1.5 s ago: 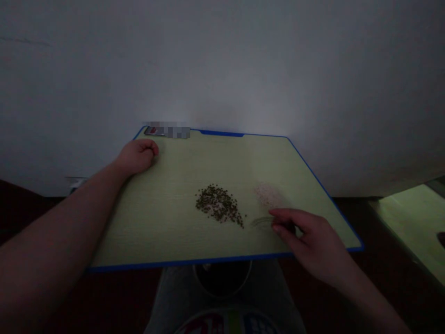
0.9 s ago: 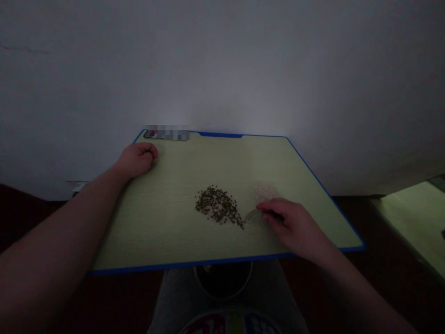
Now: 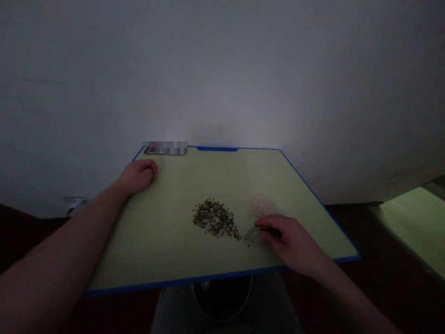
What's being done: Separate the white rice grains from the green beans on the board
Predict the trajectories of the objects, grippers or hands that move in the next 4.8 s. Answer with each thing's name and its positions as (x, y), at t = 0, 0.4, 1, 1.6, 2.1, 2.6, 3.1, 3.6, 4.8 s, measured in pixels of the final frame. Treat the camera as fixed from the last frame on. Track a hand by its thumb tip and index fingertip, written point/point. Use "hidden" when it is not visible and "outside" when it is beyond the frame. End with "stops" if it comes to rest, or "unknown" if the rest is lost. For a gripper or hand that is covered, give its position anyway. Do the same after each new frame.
clear plastic protractor: (253, 235) (255, 233) (257, 235) (264, 234) (258, 235) (253, 237) (243, 253) (242, 259) (263, 250)
left hand: (152, 176)/(156, 175) (154, 172)/(158, 172) (172, 162)/(167, 149) (166, 177)/(156, 182) (165, 179)/(152, 185) stops
right hand: (264, 231)/(252, 228) (266, 231)/(254, 226) (269, 233)/(257, 228) (274, 231)/(262, 225) (267, 233)/(255, 226) (263, 232)/(250, 228) (254, 249)/(240, 248) (253, 256)/(239, 250) (281, 267)/(262, 259)

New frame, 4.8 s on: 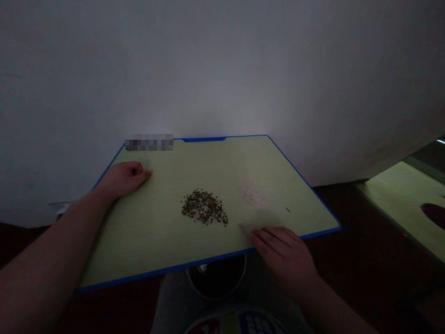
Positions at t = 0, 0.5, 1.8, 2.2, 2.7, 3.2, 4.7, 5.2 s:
clear plastic protractor: (249, 231) (235, 233) (232, 232) (231, 231) (231, 233) (231, 235) (232, 247) (221, 245)
right hand: (265, 244)/(249, 239) (247, 248)/(234, 240) (246, 242)/(232, 238) (249, 242)/(232, 237) (246, 242)/(229, 239) (246, 245)/(230, 240) (251, 257)/(239, 256) (230, 265)/(220, 257)

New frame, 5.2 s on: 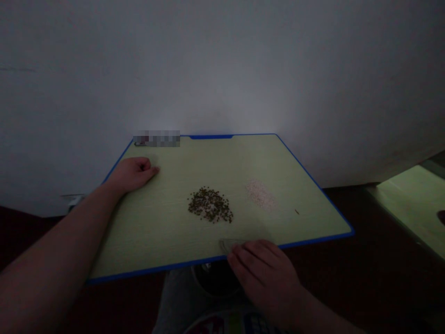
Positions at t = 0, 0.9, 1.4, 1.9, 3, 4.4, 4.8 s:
clear plastic protractor: (229, 246) (237, 227) (247, 222) (245, 217) (245, 213) (237, 223) (236, 225)
right hand: (238, 268)/(227, 259) (249, 246)/(234, 236) (262, 235)/(247, 227) (259, 231)/(243, 223) (258, 225)/(244, 218) (253, 235)/(237, 230) (250, 234)/(235, 230)

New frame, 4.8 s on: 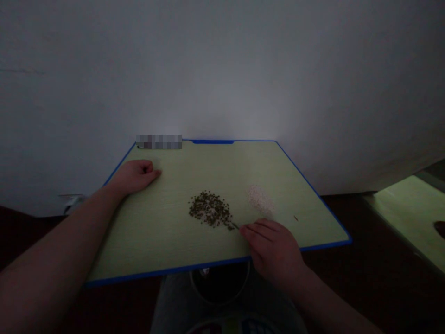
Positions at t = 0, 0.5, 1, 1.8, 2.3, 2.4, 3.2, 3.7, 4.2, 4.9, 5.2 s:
clear plastic protractor: (238, 227) (237, 232) (235, 236) (234, 240) (241, 229) (238, 231) (241, 215) (235, 217) (248, 198) (241, 226) (236, 227)
right hand: (251, 237)/(237, 232) (252, 241)/(236, 236) (253, 245)/(235, 241) (252, 253)/(232, 249) (259, 243)/(242, 235) (255, 244)/(237, 237) (253, 229)/(238, 222) (246, 226)/(232, 220) (255, 209)/(245, 202) (258, 234)/(240, 231) (255, 236)/(236, 232)

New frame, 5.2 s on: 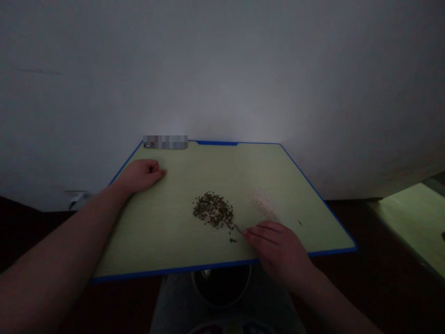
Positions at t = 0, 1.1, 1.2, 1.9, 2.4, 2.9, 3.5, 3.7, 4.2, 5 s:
clear plastic protractor: (239, 230) (236, 237) (234, 238) (236, 246) (231, 254) (225, 240) (245, 234) (243, 228) (241, 218) (241, 227)
right hand: (258, 240)/(239, 235) (254, 244)/(235, 244) (252, 244)/(234, 245) (245, 240)/(233, 242) (242, 251)/(228, 254) (233, 262)/(219, 252) (264, 255)/(243, 241) (261, 247)/(240, 236) (255, 228)/(239, 222) (258, 237)/(241, 232)

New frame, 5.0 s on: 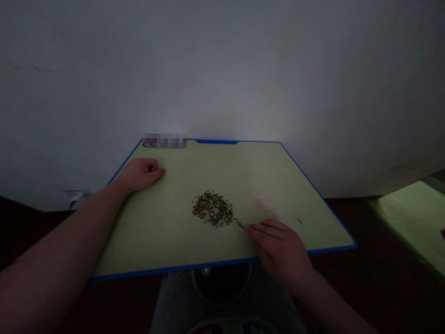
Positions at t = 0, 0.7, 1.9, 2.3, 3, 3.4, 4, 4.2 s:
clear plastic protractor: (241, 225) (240, 221) (245, 224) (245, 214) (243, 221) (240, 218) (242, 228) (244, 234)
right hand: (259, 236)/(242, 231) (255, 227)/(240, 224) (260, 232)/(244, 226) (255, 219)/(240, 215) (257, 225)/(241, 224) (255, 222)/(239, 222) (259, 232)/(243, 232) (261, 237)/(245, 236)

